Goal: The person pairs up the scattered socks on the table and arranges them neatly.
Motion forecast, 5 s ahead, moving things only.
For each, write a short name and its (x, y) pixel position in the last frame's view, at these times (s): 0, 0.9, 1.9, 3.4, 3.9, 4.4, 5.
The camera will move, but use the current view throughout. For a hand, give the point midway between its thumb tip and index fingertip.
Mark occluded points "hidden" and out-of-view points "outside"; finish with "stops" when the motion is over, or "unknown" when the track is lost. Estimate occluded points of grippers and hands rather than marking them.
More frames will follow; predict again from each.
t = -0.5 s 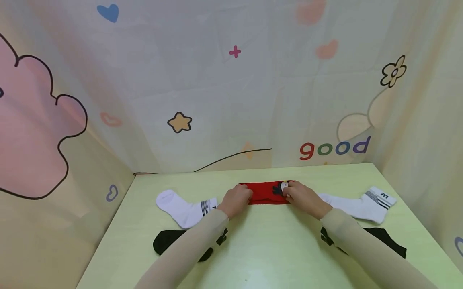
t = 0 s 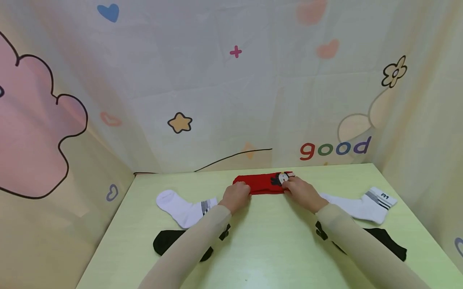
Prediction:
pair of red rabbit socks: (263, 184) (262, 175) stops
left hand: (250, 193) (249, 189) (249, 186) (221, 181) (210, 183) (198, 186) (183, 190)
right hand: (283, 188) (278, 183) (275, 180) (246, 182) (236, 185) (225, 189) (215, 193)

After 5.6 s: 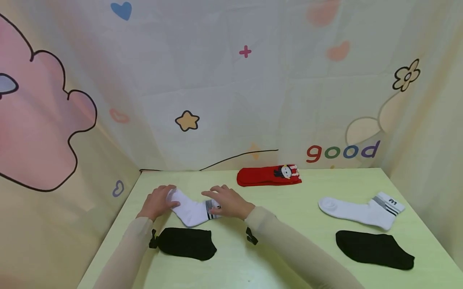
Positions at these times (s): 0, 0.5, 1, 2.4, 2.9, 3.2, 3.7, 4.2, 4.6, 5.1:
white sock with striped cuff: (192, 214) (191, 213) (191, 212) (190, 213) (191, 213) (192, 214) (193, 210) (198, 205) (202, 203) (206, 201)
left hand: (184, 192) (184, 193) (184, 194) (176, 193) (176, 191) (176, 191) (174, 189) (176, 186) (179, 186) (183, 186)
right hand: (210, 200) (210, 205) (211, 206) (214, 205) (215, 205) (215, 205) (217, 202) (222, 197) (227, 194) (233, 193)

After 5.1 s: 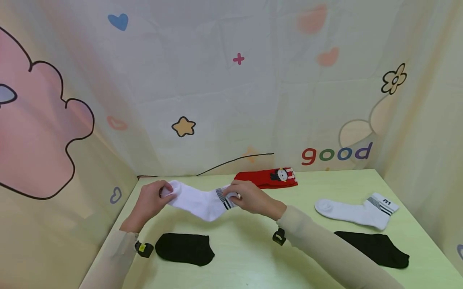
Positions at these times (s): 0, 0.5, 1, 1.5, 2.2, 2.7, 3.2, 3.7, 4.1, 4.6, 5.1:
white sock with striped cuff: (203, 204) (210, 206) (217, 208) (227, 211) (243, 218) (257, 223) (267, 227) (270, 230) stops
left hand: (180, 191) (186, 192) (192, 195) (200, 197) (214, 204) (227, 208) (238, 213) (242, 217) (243, 220) stops
right hand: (230, 196) (237, 197) (244, 199) (254, 202) (270, 204) (282, 206) (292, 210) (294, 212) (294, 215) stops

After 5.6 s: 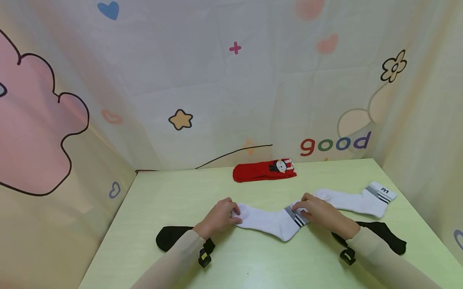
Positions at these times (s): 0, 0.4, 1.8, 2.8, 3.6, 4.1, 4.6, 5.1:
left hand: (243, 214) (244, 210) (298, 183) (318, 184) (327, 191) stops
right hand: (295, 209) (300, 205) (336, 177) (358, 181) (363, 185) stops

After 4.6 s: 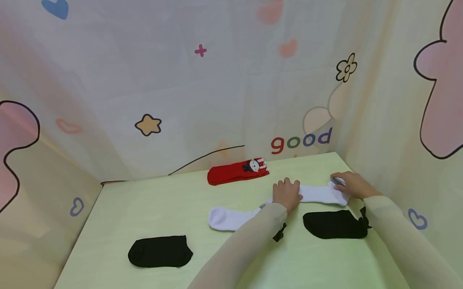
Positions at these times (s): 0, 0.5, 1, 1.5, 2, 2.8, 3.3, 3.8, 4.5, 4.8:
white sock with striped cuff: (322, 194) (322, 194) (323, 194) (324, 196) (327, 195) (324, 189) (316, 187) (307, 186) (295, 188) (288, 189)
left hand: (298, 188) (298, 187) (301, 186) (302, 187) (301, 185) (296, 179) (288, 179) (280, 179) (266, 181) (259, 183)
right hand: (329, 180) (328, 180) (329, 180) (335, 179) (338, 174) (337, 170) (331, 168) (324, 167) (312, 168) (306, 169)

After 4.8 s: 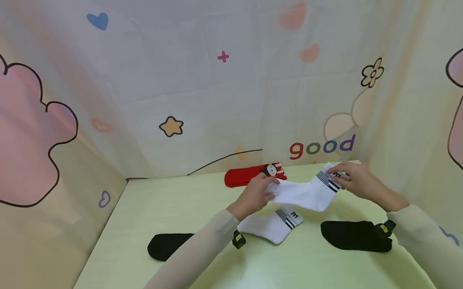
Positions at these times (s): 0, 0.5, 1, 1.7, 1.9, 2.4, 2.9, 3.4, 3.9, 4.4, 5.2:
white sock with striped cuff: (306, 194) (293, 197) (281, 199) (268, 207) (267, 209) (264, 217) (264, 222) stops
left hand: (277, 187) (265, 190) (253, 192) (241, 198) (239, 199) (237, 205) (236, 209) stops
right hand: (325, 175) (312, 177) (302, 180) (289, 187) (287, 189) (285, 196) (285, 203) (286, 206) (287, 210) stops

